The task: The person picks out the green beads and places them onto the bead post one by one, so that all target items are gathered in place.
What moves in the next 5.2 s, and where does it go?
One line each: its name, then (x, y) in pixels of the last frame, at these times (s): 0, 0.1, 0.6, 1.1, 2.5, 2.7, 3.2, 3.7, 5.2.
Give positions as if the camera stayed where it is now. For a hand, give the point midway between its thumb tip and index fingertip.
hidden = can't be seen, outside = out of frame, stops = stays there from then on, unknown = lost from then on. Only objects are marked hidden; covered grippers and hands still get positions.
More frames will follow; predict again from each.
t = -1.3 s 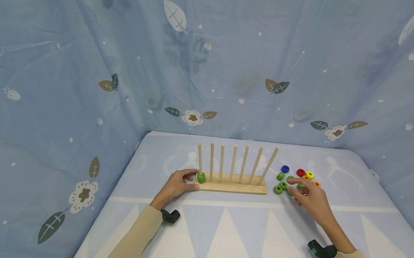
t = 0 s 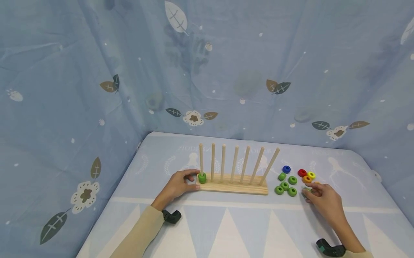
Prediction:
green wooden bead: (307, 189) (307, 190) (305, 190) (305, 190) (299, 187) (297, 187) (291, 187) (285, 187) (271, 185)
right hand: (304, 191) (304, 192) (305, 192) (305, 191) (297, 188) (295, 188) (289, 187) (283, 187) (268, 185)

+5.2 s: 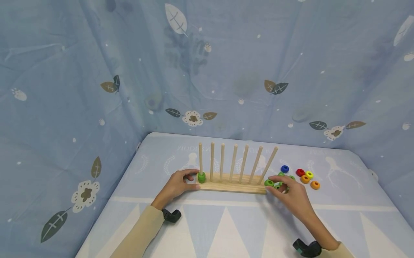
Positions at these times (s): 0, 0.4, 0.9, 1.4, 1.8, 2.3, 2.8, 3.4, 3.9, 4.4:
green wooden bead: (269, 183) (265, 183) (257, 183) (249, 183) (244, 182) (236, 179) (230, 177) (224, 171) (216, 166) (210, 159)
right hand: (266, 184) (263, 183) (254, 183) (246, 184) (241, 183) (233, 180) (228, 178) (221, 173) (214, 168) (208, 161)

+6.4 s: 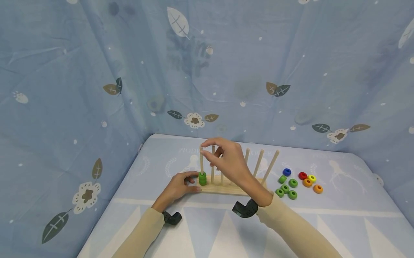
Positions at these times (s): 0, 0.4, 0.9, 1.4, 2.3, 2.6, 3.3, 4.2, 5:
right hand: (200, 150) (207, 157) (219, 162) (229, 169) (250, 178) (257, 182) (276, 190) (290, 193) (291, 196)

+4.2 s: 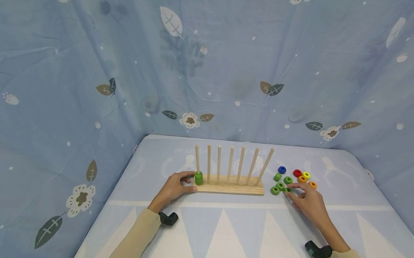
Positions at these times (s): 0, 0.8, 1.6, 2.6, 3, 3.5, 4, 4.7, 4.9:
green wooden bead: (288, 191) (288, 191) (289, 190) (279, 189) (275, 189) (272, 189) (266, 189) (258, 187) (255, 186)
right hand: (285, 191) (286, 193) (287, 192) (277, 190) (273, 190) (270, 189) (264, 189) (256, 188) (253, 188)

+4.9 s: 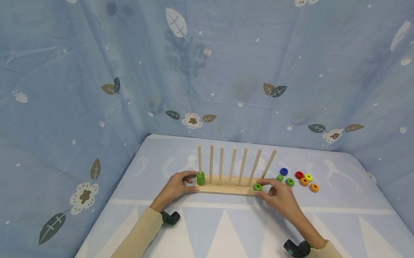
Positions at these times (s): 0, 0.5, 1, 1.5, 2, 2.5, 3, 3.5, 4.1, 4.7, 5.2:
green wooden bead: (257, 187) (250, 186) (244, 185) (238, 185) (232, 181) (225, 177) (218, 172) (210, 165) (203, 153) (198, 143) (200, 146)
right hand: (255, 188) (248, 188) (242, 187) (235, 187) (229, 183) (222, 180) (215, 174) (208, 167) (201, 155) (194, 145) (195, 146)

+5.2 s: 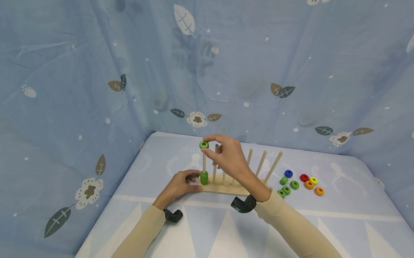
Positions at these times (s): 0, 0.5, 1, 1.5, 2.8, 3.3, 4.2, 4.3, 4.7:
green wooden bead: (204, 145) (204, 170) stops
right hand: (200, 145) (203, 148) (208, 154) (216, 160) (242, 177) (255, 182) (278, 189) (280, 189) (283, 189)

